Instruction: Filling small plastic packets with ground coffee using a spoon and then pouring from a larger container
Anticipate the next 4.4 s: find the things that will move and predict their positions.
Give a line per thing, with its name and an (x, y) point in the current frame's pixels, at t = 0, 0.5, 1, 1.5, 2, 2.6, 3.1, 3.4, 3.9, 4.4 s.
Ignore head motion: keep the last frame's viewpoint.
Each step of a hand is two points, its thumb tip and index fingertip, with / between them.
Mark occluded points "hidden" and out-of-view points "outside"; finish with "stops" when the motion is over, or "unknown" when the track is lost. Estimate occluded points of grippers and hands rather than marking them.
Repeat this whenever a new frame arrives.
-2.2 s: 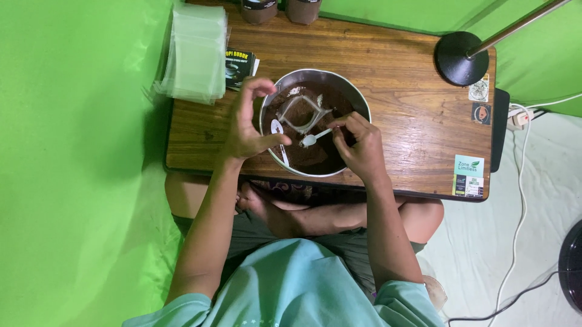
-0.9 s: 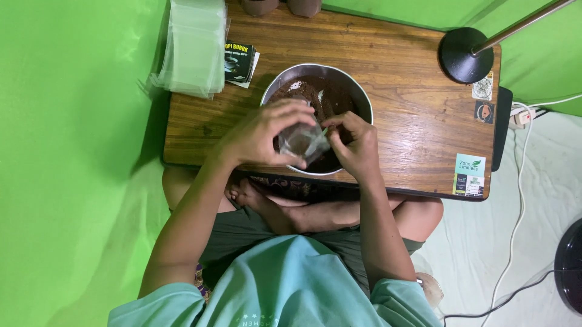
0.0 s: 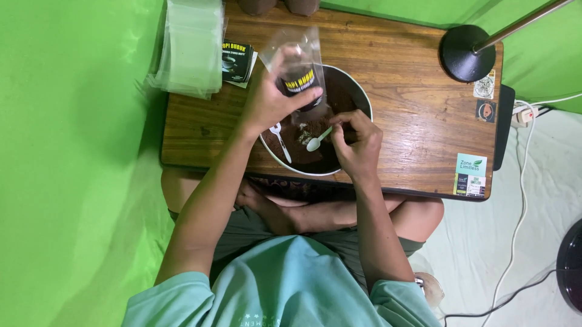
clear plastic coffee packet with black label: (298, 74) (286, 65) (287, 66) (289, 66) (294, 67) (311, 59) (334, 68) (324, 82) (342, 86) (357, 90)
left hand: (319, 94)/(303, 56) (302, 59)/(299, 41) (308, 63)/(301, 43) (311, 65)/(301, 44) (315, 69)/(306, 46) (327, 96)/(324, 57) (327, 104)/(314, 53) (318, 118)/(317, 81) (315, 129)/(320, 75) (311, 91)/(315, 84)
right hand: (336, 127)/(332, 122) (343, 122)/(333, 101) (320, 121)/(324, 107) (324, 117)/(323, 105) (315, 120)/(326, 113) (317, 113)/(327, 101) (296, 106)/(332, 56) (303, 114)/(320, 75) (314, 101)/(338, 73) (336, 101)/(371, 78)

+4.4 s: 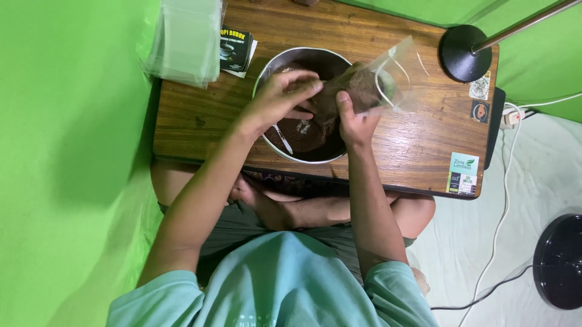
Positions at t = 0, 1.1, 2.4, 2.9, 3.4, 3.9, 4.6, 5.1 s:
clear plastic coffee packet with black label: (364, 86) (365, 82) (375, 67) (380, 69) (373, 67) (330, 86) (319, 62) (314, 75)
left hand: (317, 85)/(319, 78) (322, 87)/(326, 88) (321, 102)/(327, 85) (325, 104)/(334, 94) (322, 97)/(328, 95) (337, 112)/(329, 68) (322, 106)/(324, 64) (327, 116)/(323, 65)
right hand: (341, 96)/(378, 75) (334, 90)/(360, 68) (321, 84)/(354, 60) (331, 85)/(364, 66) (324, 84)/(341, 82) (318, 112)/(324, 69) (313, 89)/(321, 74) (338, 82)/(334, 65)

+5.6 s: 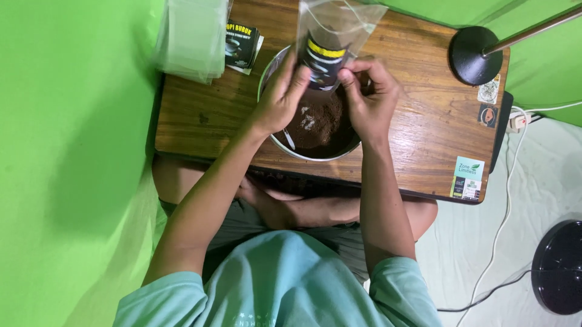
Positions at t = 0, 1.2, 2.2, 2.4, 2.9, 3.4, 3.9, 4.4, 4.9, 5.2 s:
clear plastic coffee packet with black label: (329, 47) (338, 49) (311, 71) (312, 72) (316, 84) (323, 76) (319, 76) (317, 77) (311, 71) (306, 65)
small white plastic spoon: hidden hidden hidden hidden hidden hidden hidden (356, 103) (345, 113) (342, 113)
left hand: (307, 65)/(314, 32) (303, 69)/(305, 58) (333, 111)/(326, 58) (328, 102)/(319, 55) (334, 116)/(331, 74) (339, 104)/(328, 61) (336, 101)/(330, 69) (329, 105)/(324, 69) (316, 96)/(308, 52) (315, 89)/(305, 45)
right hand: (340, 69)/(343, 69) (342, 76)/(347, 75) (325, 104)/(326, 97) (350, 92)/(353, 76) (329, 82)/(329, 87) (343, 79)/(346, 82) (335, 88)/(337, 91) (373, 87)/(376, 53) (348, 105)/(337, 106) (352, 105)/(358, 99)

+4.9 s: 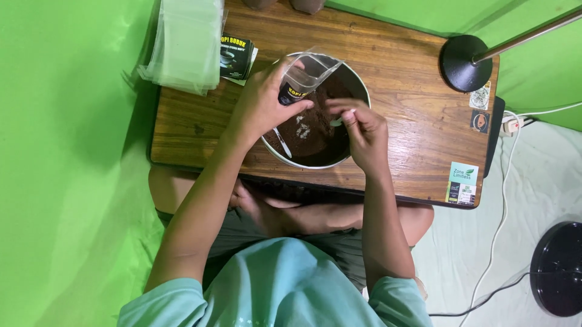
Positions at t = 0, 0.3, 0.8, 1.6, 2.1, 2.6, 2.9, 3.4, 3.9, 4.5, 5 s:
small white plastic spoon: (339, 120) (337, 120) (323, 123) (356, 58) (340, 111) (326, 119) (371, 68) (335, 63) (366, 68) (322, 117) (334, 60)
left hand: (310, 103)/(301, 61) (309, 96)/(298, 54) (313, 95)/(298, 57) (308, 95)/(303, 60) (311, 93)/(298, 62) stops
right hand: (341, 111)/(331, 113) (346, 112)/(351, 106) (339, 115)/(336, 112) (375, 49)/(380, 46) (361, 103)/(354, 97) (347, 115)/(337, 110) (397, 68)/(390, 69) (358, 61)/(353, 66) (396, 67)/(389, 71) (346, 117)/(334, 111) (373, 65)/(354, 62)

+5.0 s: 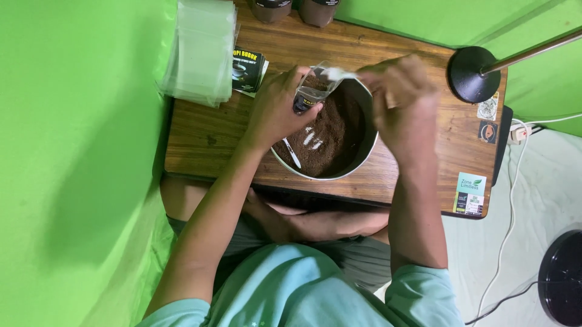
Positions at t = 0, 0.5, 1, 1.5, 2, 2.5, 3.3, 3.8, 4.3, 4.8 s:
small white plastic spoon: (342, 74) (321, 128) (335, 126) (349, 69) (315, 133) (323, 131) (360, 66) (349, 109) (336, 150) (313, 145)
right hand: (381, 79)/(362, 76) (341, 128)/(336, 128) (357, 126)/(348, 122) (383, 75)/(371, 74) (338, 124)/(327, 125) (343, 118)/(336, 122) (383, 69)/(378, 69) (371, 110)/(358, 104) (362, 149)/(346, 145) (330, 144)/(323, 141)

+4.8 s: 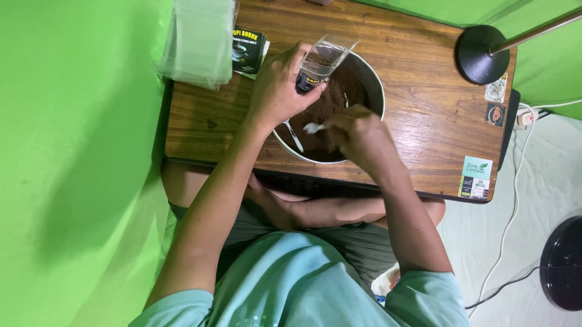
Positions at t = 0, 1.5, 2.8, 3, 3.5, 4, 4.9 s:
small white plastic spoon: (317, 127) (325, 140) (329, 117) (353, 101) (333, 109) (382, 53) (338, 52)
right hand: (335, 126)/(328, 123) (350, 131)/(337, 128) (354, 118)/(343, 116) (374, 95)/(370, 96) (353, 105)/(343, 103) (408, 54)/(400, 49) (372, 54)/(356, 47)

